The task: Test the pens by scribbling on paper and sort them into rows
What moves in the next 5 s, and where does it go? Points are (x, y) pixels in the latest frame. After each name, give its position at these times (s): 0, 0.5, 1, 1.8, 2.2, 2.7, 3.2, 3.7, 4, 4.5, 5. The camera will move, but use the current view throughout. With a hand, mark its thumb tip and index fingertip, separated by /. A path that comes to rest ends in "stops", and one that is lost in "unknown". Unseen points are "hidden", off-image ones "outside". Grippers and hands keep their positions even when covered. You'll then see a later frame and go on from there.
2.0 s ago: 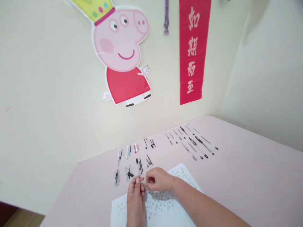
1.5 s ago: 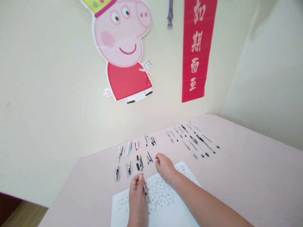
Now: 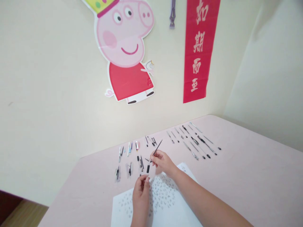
black ink refill: (157, 149) (156, 148) (156, 149) (148, 162) hidden hidden hidden hidden hidden hidden hidden
left hand: (150, 177)/(149, 177) (148, 178)/(147, 177) (148, 178)/(146, 178) (147, 179)/(145, 177) (144, 178)/(142, 176) (144, 178)/(142, 176) (144, 178)/(141, 176) (145, 178)/(143, 177) (146, 178)/(144, 177) (148, 179)/(146, 179) (149, 179)/(146, 180)
right hand: (150, 158)/(151, 158) (151, 159)/(152, 159) (151, 159)/(152, 159) (147, 166)/(146, 170) (150, 165)/(145, 165) (150, 168)/(149, 172) (153, 167)/(151, 166) (157, 164)/(154, 164) (158, 165)/(156, 165) (155, 159)/(152, 159) (151, 157)/(151, 156)

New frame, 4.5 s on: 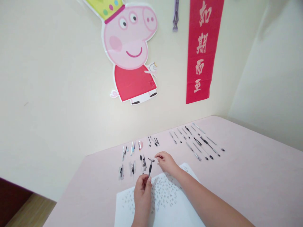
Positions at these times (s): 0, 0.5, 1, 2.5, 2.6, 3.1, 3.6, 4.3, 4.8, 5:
right hand: (158, 158)/(154, 158) (153, 156)/(153, 155) (152, 160)/(151, 154) (150, 163)/(150, 162) (150, 163)/(152, 163) (150, 162)/(149, 162) (150, 163)/(149, 162) (150, 163)/(152, 164) stops

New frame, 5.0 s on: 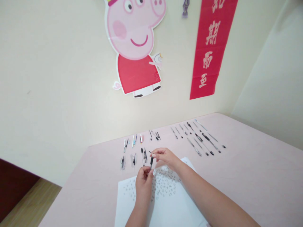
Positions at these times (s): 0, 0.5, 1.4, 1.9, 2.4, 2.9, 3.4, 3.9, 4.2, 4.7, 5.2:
clear pen with black grip: (151, 167) (150, 167) (152, 172) (173, 163) (177, 184) (177, 186) stops
right hand: (152, 155)/(152, 157) (151, 154)/(150, 156) (153, 163)/(146, 159) (162, 167)/(160, 173) (169, 195)/(165, 195) (173, 196)/(169, 198) stops

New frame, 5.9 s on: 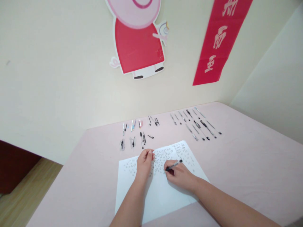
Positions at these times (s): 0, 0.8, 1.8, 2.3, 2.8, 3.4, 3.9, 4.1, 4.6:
clear pen with black grip: (174, 165) (175, 164) (178, 161) (159, 138) (152, 137) (158, 147) (158, 154) (163, 150) (166, 142)
clear pen cap with black clip: (151, 136) (151, 136) (151, 136) (151, 136) (150, 136) (150, 144) (145, 150) (145, 151) (149, 148)
left hand: (152, 151)/(153, 152) (152, 151)/(154, 152) (151, 151)/(154, 152) (152, 150)/(153, 152) (151, 150)/(153, 150) (150, 149)/(148, 146) (148, 148)/(148, 147) (150, 148)/(149, 148) (152, 149)/(151, 148)
right hand: (170, 172)/(166, 174) (170, 171)/(167, 173) (166, 157)/(162, 156) (156, 138)/(154, 133) (151, 137)/(151, 132) (153, 147)/(153, 139) (151, 150)/(150, 143) (155, 144)/(151, 139) (160, 137)/(152, 144)

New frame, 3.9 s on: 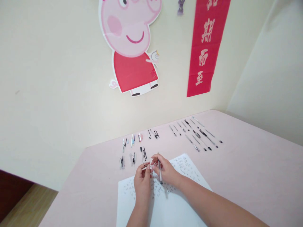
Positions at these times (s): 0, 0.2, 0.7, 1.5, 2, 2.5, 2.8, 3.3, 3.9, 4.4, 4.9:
clear pen with black grip: (160, 172) (165, 166) (167, 157) (165, 158) (163, 160) (163, 160) (163, 161) (162, 161) (162, 161) (162, 160) (157, 159)
clear pen cap with black clip: (146, 168) (146, 169) (150, 166) (153, 167) (153, 168) (155, 169) (154, 169) (153, 170) (153, 170) (154, 169) (150, 166)
left hand: (149, 165)/(149, 164) (151, 165)/(150, 164) (153, 166)/(152, 164) (156, 168)/(156, 165) (157, 169)/(158, 166) (157, 170)/(159, 166) (157, 170)/(159, 167) (157, 170)/(158, 167) (156, 170)/(158, 167) (157, 169)/(159, 167) (153, 167)/(152, 166)
right hand: (152, 167)/(151, 159) (156, 160)/(152, 154) (161, 152)/(153, 160) (158, 155)/(152, 160) (158, 157)/(151, 160) (157, 158)/(150, 160) (157, 159)/(150, 161) (156, 159)/(149, 161) (156, 160)/(149, 162) (157, 157)/(150, 161) (165, 148)/(165, 147)

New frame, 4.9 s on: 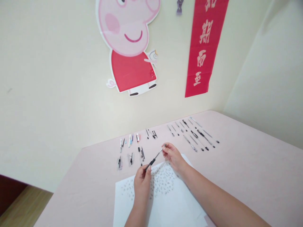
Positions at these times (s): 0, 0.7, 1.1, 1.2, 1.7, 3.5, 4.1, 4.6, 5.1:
clear pen with black grip: (154, 159) (162, 141) (170, 136) (169, 135) (165, 133) stops
clear pen cap with black clip: (147, 166) (154, 142) hidden hidden hidden hidden hidden hidden hidden
clear pen barrel with black end: (153, 135) (153, 135) (153, 135) (153, 135) (153, 135) hidden hidden (152, 142) (149, 154)
black pen cap and refill bunch: (155, 134) (155, 134) (155, 134) (155, 134) (155, 134) hidden hidden (158, 138) (160, 141)
right hand: (162, 148)/(163, 147) (169, 139)/(168, 139) (171, 138)/(168, 136) (170, 138)/(168, 138) (168, 139)/(166, 139) (152, 137)/(149, 133) (158, 143)/(153, 140) (158, 147)/(157, 149) (157, 153)/(152, 150)

